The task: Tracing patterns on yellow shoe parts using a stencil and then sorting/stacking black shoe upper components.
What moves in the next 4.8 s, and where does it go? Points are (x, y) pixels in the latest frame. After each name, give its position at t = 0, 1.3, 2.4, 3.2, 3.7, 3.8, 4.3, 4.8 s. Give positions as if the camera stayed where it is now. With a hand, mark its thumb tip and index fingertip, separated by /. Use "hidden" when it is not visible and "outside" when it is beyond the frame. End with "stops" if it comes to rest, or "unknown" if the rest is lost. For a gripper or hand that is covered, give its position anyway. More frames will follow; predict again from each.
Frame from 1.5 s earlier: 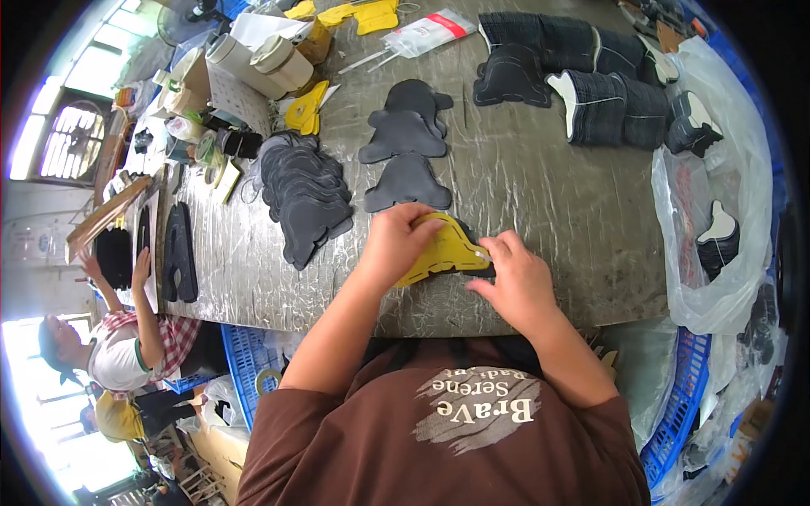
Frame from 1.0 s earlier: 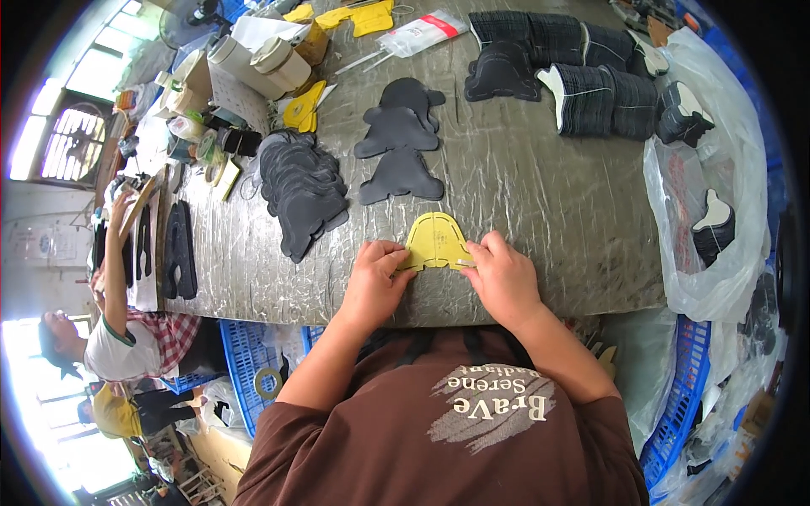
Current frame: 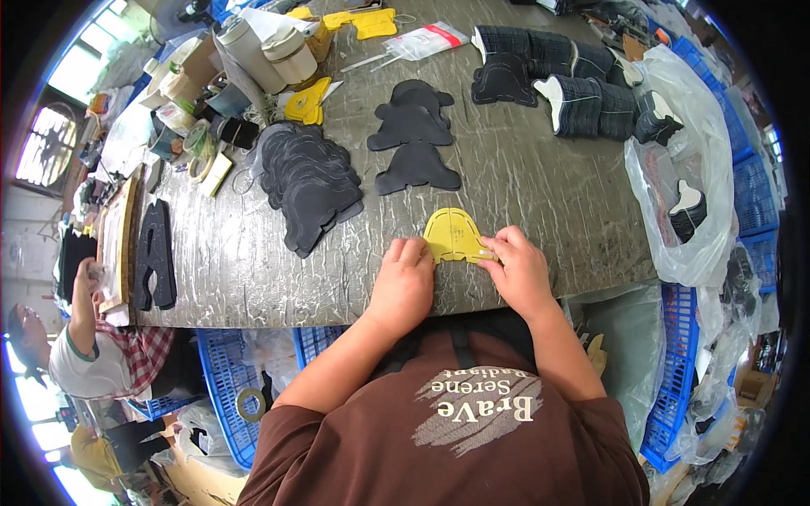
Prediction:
white marking pen: (486, 253) (493, 261) (446, 233) (452, 215) (465, 199) (467, 196) (479, 199) (497, 216)
left hand: (428, 270)/(431, 254) (482, 317)/(473, 262) (485, 318)/(462, 271) (486, 317)/(468, 260) (486, 316)/(473, 262) unknown
right hand: (481, 266)/(484, 245) (488, 272)/(489, 244) (434, 241)/(440, 238) (441, 221)/(447, 219) (452, 203)/(459, 202) (456, 201)/(462, 200) (466, 202)/(473, 201) (486, 215)/(488, 218)

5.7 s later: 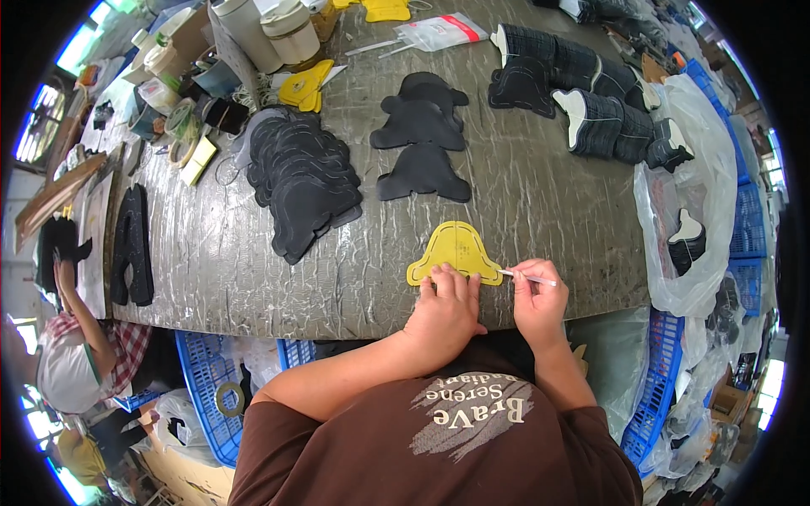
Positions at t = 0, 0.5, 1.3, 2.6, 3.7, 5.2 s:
yellow stencil: (456, 253) (463, 252) (461, 252) (456, 255) (455, 256) (423, 261)
white marking pen: (526, 277) (524, 288) (442, 280) (481, 268) (521, 216) (466, 273)
black shoe upper piece: (424, 173) (424, 173) (424, 173) (424, 173) (424, 173) (437, 252)
left hand: (476, 330)/(469, 277) (464, 299)/(457, 276) (447, 262)/(448, 247) (445, 263)/(446, 251) (441, 247)/(452, 211) (400, 292)/(393, 259)
right hand: (514, 274)/(518, 276) (512, 285)/(521, 283) (430, 282)/(434, 278) (473, 264)/(482, 264) (517, 228)/(512, 218) (458, 294)/(467, 268)

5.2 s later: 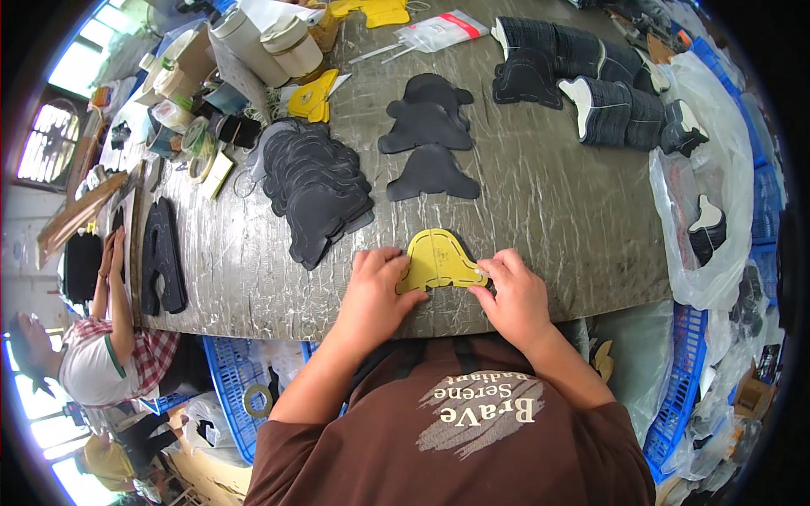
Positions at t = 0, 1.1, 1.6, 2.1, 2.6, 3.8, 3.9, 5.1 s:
white marking pen: (481, 272) hidden hidden (480, 241) (432, 256) (464, 215) (465, 214) (501, 252)
left hand: (416, 292)/(408, 261) (421, 295)/(418, 277) (435, 309)/(449, 279) (474, 334)/(458, 280) (474, 335)/(453, 286) (476, 336)/(463, 283) stops

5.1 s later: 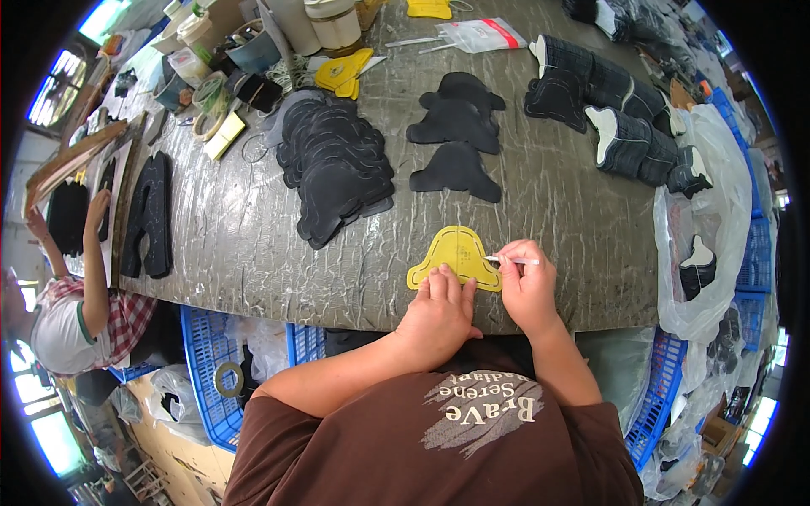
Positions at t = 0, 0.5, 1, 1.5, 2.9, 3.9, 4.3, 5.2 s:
yellow stencil: (456, 257) (456, 257) (463, 261) (461, 256) (456, 260) (459, 263) (460, 262) (365, 208)
white marking pen: (511, 259) (530, 288) (522, 290) (443, 281) (480, 271) (502, 278) (519, 282) (488, 230)
black shoe upper piece: (456, 171) (456, 171) (456, 171) (456, 171) (456, 171) (456, 171) (456, 171) (451, 229)
left hand: (473, 335)/(466, 282) (472, 335)/(467, 280) (449, 265)/(452, 252) (450, 263)/(449, 246) (446, 265)/(446, 247) (447, 265)/(446, 247) (447, 264)/(450, 236) (348, 198)/(340, 193)
right hand: (501, 257)/(506, 258) (518, 284)/(523, 286) (511, 285)/(517, 288) (432, 288)/(438, 282) (466, 271)/(476, 271) (492, 277)/(498, 277) (510, 279)/(516, 281) (483, 260)/(491, 236)

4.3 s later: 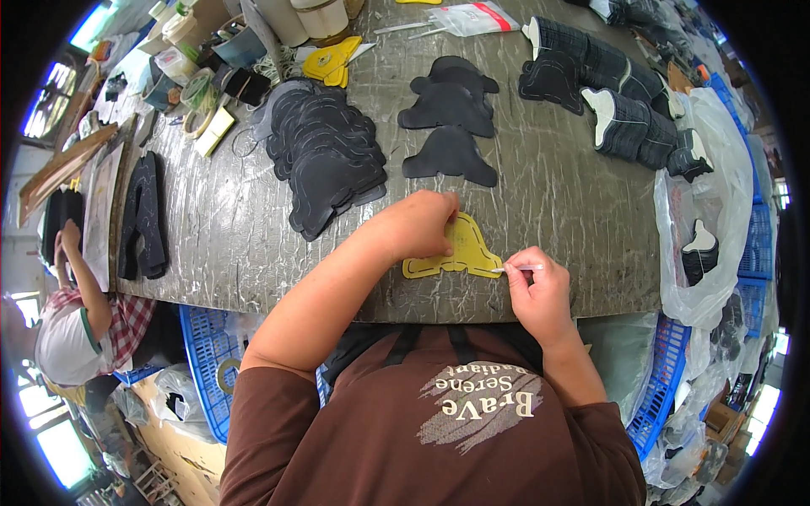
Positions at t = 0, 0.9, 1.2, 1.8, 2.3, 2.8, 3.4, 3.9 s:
yellow stencil: (457, 249) (357, 198) (449, 245) (444, 245) stops
white marking pen: (518, 268) (484, 216) (488, 253) (481, 259) (482, 259) (482, 259) (508, 225) (428, 241)
black shoe upper piece: (449, 156) (446, 216) (461, 234) hidden hidden hidden hidden hidden
left hand: (443, 252)/(445, 223) (339, 188)/(331, 184) (441, 243)/(427, 210) (417, 280)/(417, 259) (417, 278)/(419, 261) (422, 289)/(429, 263) (460, 318)/(447, 264) (462, 321)/(445, 272)
right hand: (508, 265)/(515, 267) (480, 247)/(488, 222) (476, 281)/(487, 251) (474, 279)/(481, 255) (473, 277)/(481, 255) (474, 277)/(481, 256) (503, 216)/(502, 217) (422, 246)/(426, 243)

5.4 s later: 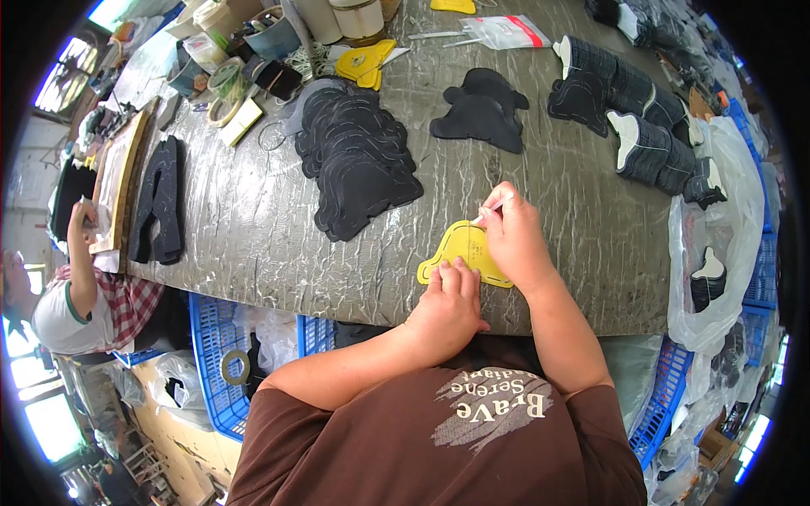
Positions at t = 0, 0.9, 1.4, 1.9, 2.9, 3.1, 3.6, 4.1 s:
white marking pen: (491, 209) (499, 217) (520, 241) (535, 272) (458, 283) (449, 275) (465, 273) (485, 268)
right hand: (480, 211)/(488, 210) (489, 215)/(496, 216) (509, 241)/(515, 240) (524, 271)/(530, 271) (450, 287)/(457, 282) (443, 278)/(447, 276) (454, 278)/(462, 276) (475, 268)/(482, 268)

